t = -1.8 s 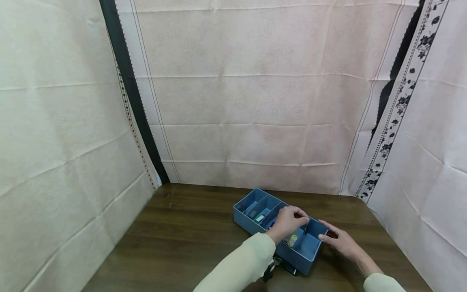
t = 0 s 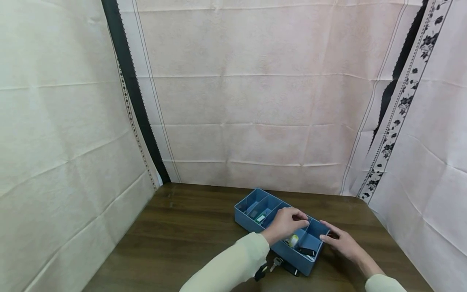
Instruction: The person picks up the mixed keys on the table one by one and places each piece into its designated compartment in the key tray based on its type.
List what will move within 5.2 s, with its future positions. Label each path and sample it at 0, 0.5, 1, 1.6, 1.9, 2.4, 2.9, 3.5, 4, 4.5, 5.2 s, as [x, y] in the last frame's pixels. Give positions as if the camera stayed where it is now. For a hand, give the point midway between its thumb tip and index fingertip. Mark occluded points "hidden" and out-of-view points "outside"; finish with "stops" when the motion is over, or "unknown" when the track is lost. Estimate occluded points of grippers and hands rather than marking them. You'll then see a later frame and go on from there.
key with black tag: [285, 266] [285, 266] [285, 266] [285, 266] [285, 266] [285, 266] [286, 265] [287, 266] [286, 266] [279, 264] [293, 245]
left hand: [307, 221] [300, 224] [287, 232] [277, 251] [276, 256] [277, 258] [279, 261] [279, 263] [279, 262] [279, 255] [291, 238]

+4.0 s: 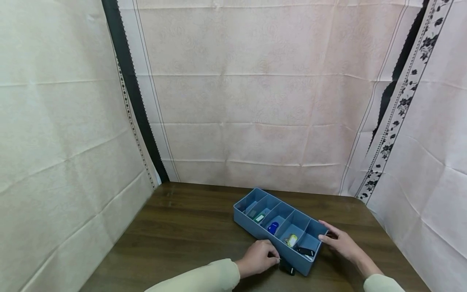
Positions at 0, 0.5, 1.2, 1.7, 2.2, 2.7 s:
key with black tag: [285, 266] [278, 264] [292, 245] [301, 232] [306, 229] [308, 243]
left hand: [277, 262] [278, 255] [290, 238] [299, 223] [307, 220] [311, 224]

